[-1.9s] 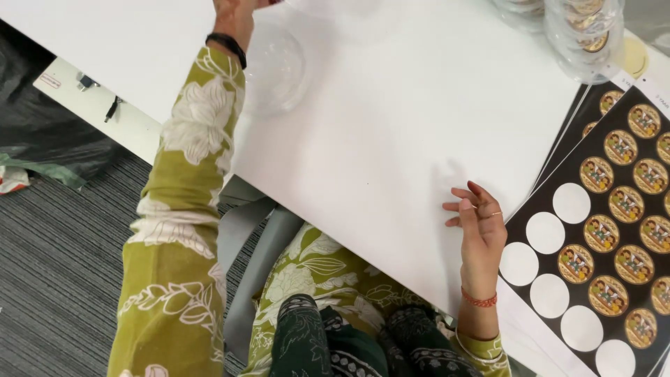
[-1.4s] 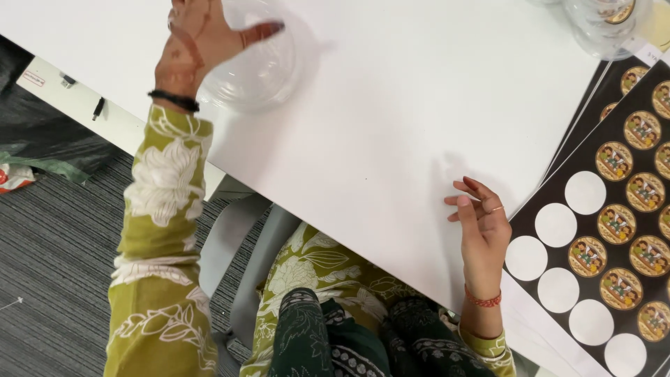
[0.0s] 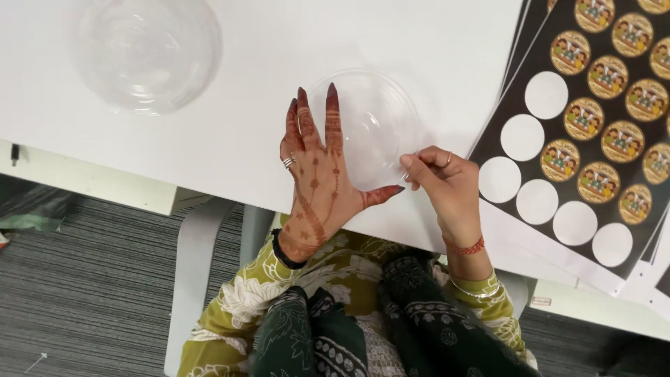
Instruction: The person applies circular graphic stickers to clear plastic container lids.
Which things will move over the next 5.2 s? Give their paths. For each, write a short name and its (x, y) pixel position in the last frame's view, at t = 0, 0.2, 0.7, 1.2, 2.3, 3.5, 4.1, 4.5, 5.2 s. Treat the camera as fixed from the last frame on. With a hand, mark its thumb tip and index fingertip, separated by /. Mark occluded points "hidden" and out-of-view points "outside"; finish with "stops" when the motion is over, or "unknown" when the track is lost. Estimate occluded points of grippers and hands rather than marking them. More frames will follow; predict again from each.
clear plastic lid: (361, 130) (370, 130) (378, 132) (377, 127) (401, 116) stops
black sheet of round stickers: (597, 120) (597, 120) (597, 120) (597, 120) (597, 120) (533, 148) (535, 156) (532, 158) (530, 162)
round cafe logo sticker: (560, 160) (560, 160) (560, 160) (560, 160) (560, 160) (497, 181) (501, 185) (500, 188) (499, 190)
left hand: (391, 181)/(321, 80) (404, 187)/(342, 96) (375, 143)/(308, 80) (364, 141)/(318, 89) (347, 124)/(334, 92) (418, 205)/(424, 213) (417, 216)/(420, 221) (419, 217)/(422, 224) (427, 207)/(434, 211)
right hand: (409, 158)/(405, 163) (412, 162)/(410, 169) (419, 163)/(415, 168) (419, 175)/(430, 174) (494, 220)/(507, 210) (491, 244)/(508, 229) (511, 220)/(525, 203) (525, 216)/(527, 206) (515, 219)/(523, 210)

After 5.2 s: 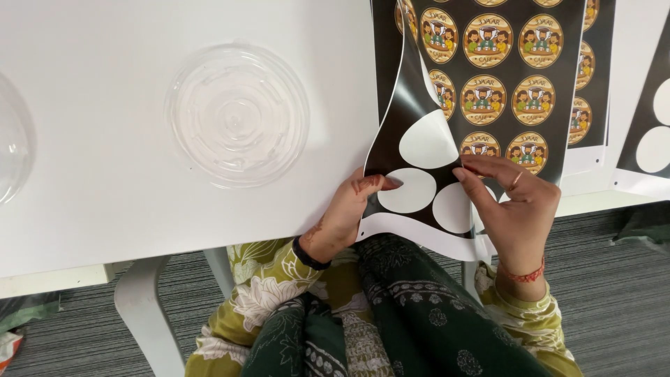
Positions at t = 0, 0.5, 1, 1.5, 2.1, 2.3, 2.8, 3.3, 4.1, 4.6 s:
black sheet of round stickers: (471, 101) (470, 98) (490, 82) (501, 75) stops
round cafe logo sticker: (451, 139) (450, 141) (466, 128) (472, 115) (474, 119) (481, 118) (509, 109) (514, 104) (421, 137) (396, 132)
left hand: (382, 178)/(392, 179) (383, 178)/(393, 171) (395, 177)/(390, 139) (469, 226)/(458, 151) (464, 226)/(459, 154) (464, 226)/(460, 154) (462, 225)/(457, 154) (457, 204)/(454, 167) (408, 167)/(404, 153) (362, 159)/(358, 150)
right hand: (460, 171)/(466, 160) (464, 168)/(463, 159) (470, 145)/(472, 138) (467, 132)/(472, 132) (488, 130)/(489, 131) (501, 129)/(501, 130) (536, 118)/(537, 120) (533, 123)/(537, 125) (423, 171)/(418, 173) (403, 149)/(428, 127)

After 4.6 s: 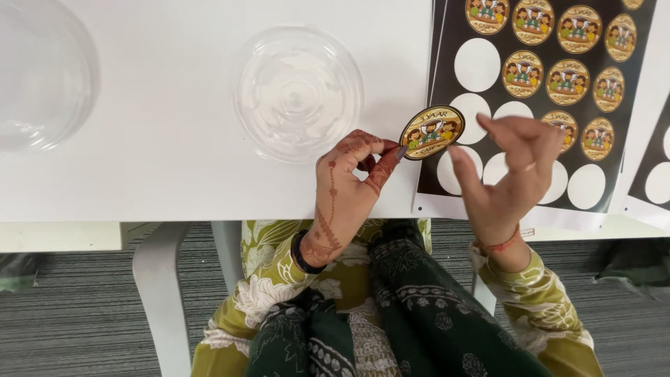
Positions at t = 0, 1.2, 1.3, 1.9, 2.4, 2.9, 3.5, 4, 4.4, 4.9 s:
round cafe logo sticker: (431, 133) (357, 90) (348, 95) (329, 104) (330, 105) (332, 105) (326, 109) stops
left hand: (397, 154)/(395, 145) (372, 197)/(332, 151) (373, 198)/(337, 153) (372, 199)/(340, 158) (372, 199)/(341, 158) (374, 201)/(344, 160) (382, 198)/(350, 151) stops
right hand: (440, 150)/(471, 130) (386, 94)/(389, 87) (378, 95)/(383, 90) (357, 100)/(365, 98) (356, 102)/(366, 99) (357, 103)/(368, 96) (356, 107)/(369, 100) (355, 109)/(368, 99) (366, 108)/(381, 96) (368, 181)/(356, 119)

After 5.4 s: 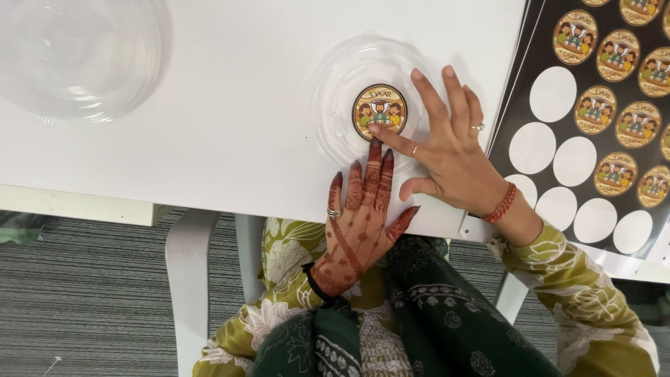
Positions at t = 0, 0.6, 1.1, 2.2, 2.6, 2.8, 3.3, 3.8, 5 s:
right hand: (401, 193)/(377, 128) (409, 186)/(373, 126) (385, 179)/(350, 114) (376, 174)/(364, 92) (379, 192)/(350, 119) (375, 168)/(356, 92) (381, 183)/(369, 103) (391, 202)/(367, 135) (426, 199)/(399, 143)

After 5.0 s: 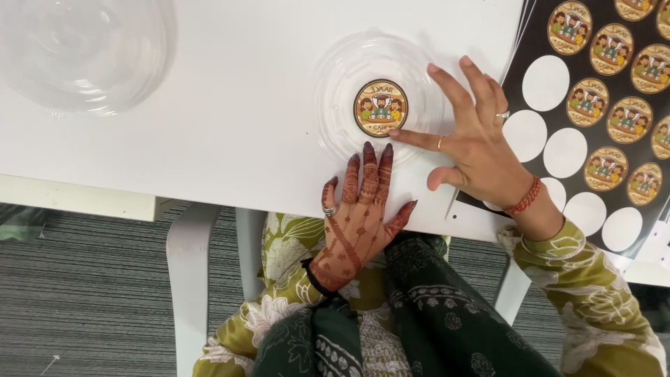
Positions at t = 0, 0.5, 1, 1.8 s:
right hand: (426, 193)/(398, 138) (392, 190)/(363, 118) (384, 173)/(372, 89) (414, 133)/(433, 96)

